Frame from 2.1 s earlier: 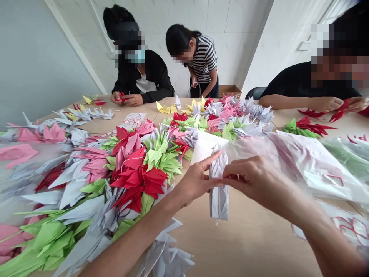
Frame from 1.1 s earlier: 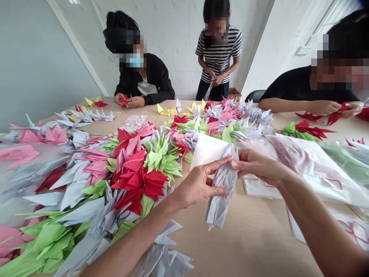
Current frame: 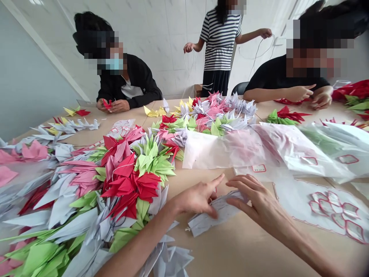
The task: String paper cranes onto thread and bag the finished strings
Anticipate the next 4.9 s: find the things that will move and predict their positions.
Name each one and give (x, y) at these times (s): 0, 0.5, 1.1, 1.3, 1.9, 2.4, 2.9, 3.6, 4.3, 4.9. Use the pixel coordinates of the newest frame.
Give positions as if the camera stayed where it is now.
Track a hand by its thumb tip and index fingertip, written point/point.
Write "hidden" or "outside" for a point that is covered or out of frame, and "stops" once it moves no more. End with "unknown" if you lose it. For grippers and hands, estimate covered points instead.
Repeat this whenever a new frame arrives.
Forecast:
folded bundle of pale grey paper cranes: (217, 215) (221, 208) (220, 215) (222, 216) (224, 217) (225, 217) (228, 217) (228, 216) (231, 218) (226, 222)
left hand: (221, 222)/(226, 174) (222, 216)/(226, 176) (221, 220)/(222, 186) (220, 218)/(224, 188) (221, 218)/(222, 187) (219, 270)/(230, 216) outside/(228, 218) outside/(228, 217) outside/(233, 219) (194, 146)/(189, 136)
right hand: (232, 199)/(227, 189) (227, 203)/(237, 207) (228, 236)/(216, 197) (230, 251)/(218, 201) (231, 251)/(217, 205) (230, 255)/(215, 205) (232, 257)/(218, 200) (231, 256)/(220, 198) (227, 249)/(218, 200) (230, 231)/(222, 205)

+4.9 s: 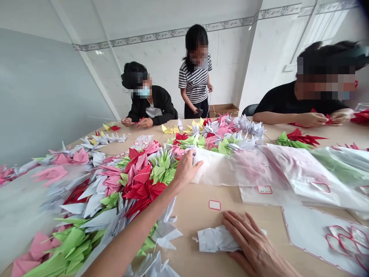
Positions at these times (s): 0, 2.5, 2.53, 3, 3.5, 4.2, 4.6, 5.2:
folded bundle of pale grey paper cranes: (228, 239) (296, 212) (293, 210) (308, 201) (306, 211) (298, 217) (303, 237) (245, 225)
translucent plastic bag: (222, 168) (213, 211) (212, 210) (221, 199) (209, 222) (200, 245) (206, 241) (209, 245)
left hand: (201, 162)/(198, 152) (246, 242)/(244, 242) (244, 239)/(244, 241) (222, 192)/(219, 198) (211, 153)/(215, 152) (249, 266)/(240, 246) (234, 235)/(236, 244) (255, 239)/(254, 245)
right hand: (232, 251)/(223, 220) (301, 223)/(296, 203) (299, 220)/(294, 201) (320, 216)/(317, 194) (307, 220)/(302, 199) (301, 228)/(297, 203) (311, 250)/(297, 220) (262, 238)/(261, 242)

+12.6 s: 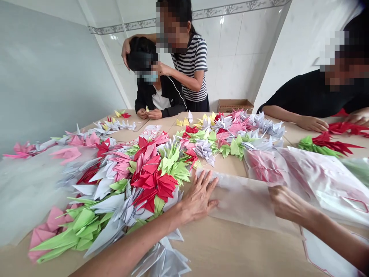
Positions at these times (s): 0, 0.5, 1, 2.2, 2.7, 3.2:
folded bundle of pale grey paper cranes: (216, 183) (217, 183) (215, 179) (220, 168) (229, 172) (223, 169)
translucent plastic bag: (248, 200) (244, 201) (241, 195) (247, 186) (246, 186) (240, 184)
left hand: (219, 203)/(219, 180) (221, 201)/(218, 178) (223, 199)/(217, 176) (226, 196)/(218, 172) (215, 175)/(222, 168) (150, 234)/(163, 220)

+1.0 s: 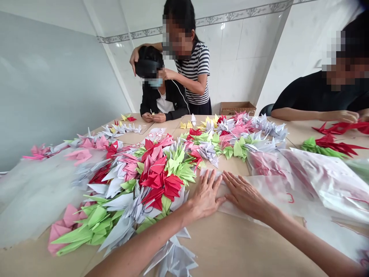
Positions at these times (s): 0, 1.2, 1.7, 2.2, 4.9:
folded bundle of pale grey paper cranes: (219, 181) (224, 170) (233, 173) (227, 171) (227, 171)
translucent plastic bag: (245, 196) (250, 188) (250, 187) (243, 185) (243, 185)
string of pale grey paper cranes: hidden hidden (179, 270) (183, 272) (261, 225)
left hand: (227, 200)/(222, 177) (230, 196)/(222, 173) (219, 176)/(226, 169) (162, 228)/(172, 216) (229, 246)/(222, 214)
right hand: (225, 195)/(222, 178) (240, 163)/(242, 164) (238, 169)/(236, 171) outside unknown

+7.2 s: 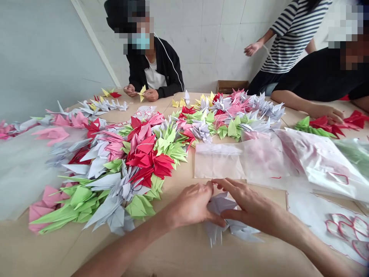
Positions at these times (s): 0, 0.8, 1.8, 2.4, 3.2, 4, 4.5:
string of pale grey paper cranes: (228, 215) (245, 219) (226, 201) (229, 198) (240, 206) (237, 206) (225, 197)
left hand: (228, 228)/(218, 199) (208, 224)/(221, 208) (206, 202)/(202, 195) (206, 203)/(201, 194) (206, 208)/(198, 194) (198, 188)/(189, 189) (198, 191)/(190, 191)
right hand: (225, 208)/(212, 186) (237, 196)/(229, 197) (234, 192)/(226, 199) (233, 187)/(221, 179) (230, 184)/(219, 174) (230, 176)/(223, 168) (223, 195)/(223, 202)

